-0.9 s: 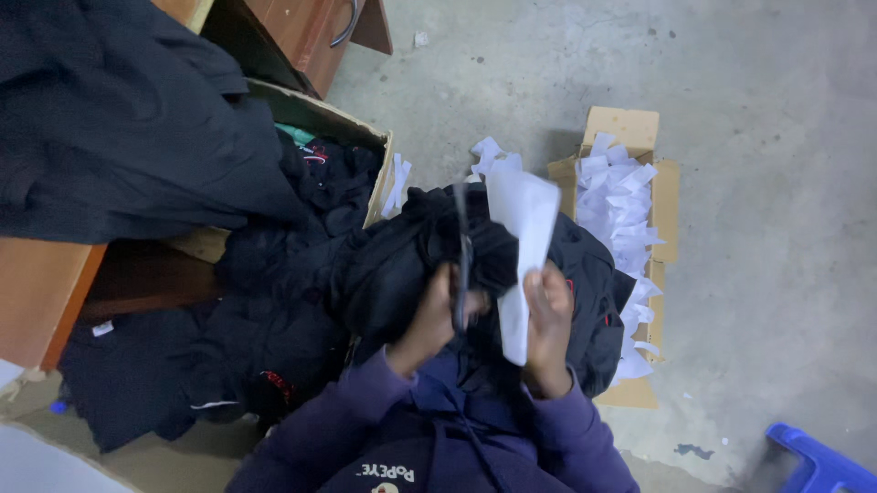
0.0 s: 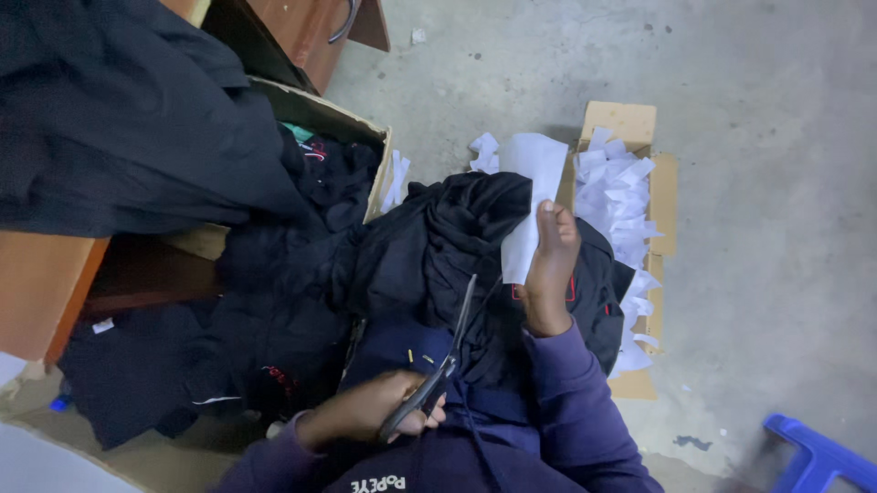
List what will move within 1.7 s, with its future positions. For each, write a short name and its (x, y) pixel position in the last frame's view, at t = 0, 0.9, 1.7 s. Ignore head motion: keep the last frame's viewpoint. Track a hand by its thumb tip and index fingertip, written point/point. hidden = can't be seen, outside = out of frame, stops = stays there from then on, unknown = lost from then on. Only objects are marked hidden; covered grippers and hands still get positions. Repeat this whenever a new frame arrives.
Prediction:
black-handled scissors: (449, 362) (466, 317) (437, 300)
white backing sheet: (537, 199) (504, 222) (517, 260)
left hand: (426, 436)/(441, 424) (464, 375)/(452, 369) (403, 349)/(400, 335)
right hand: (551, 211)/(540, 224) (502, 272)/(496, 258) (539, 283)/(527, 249)

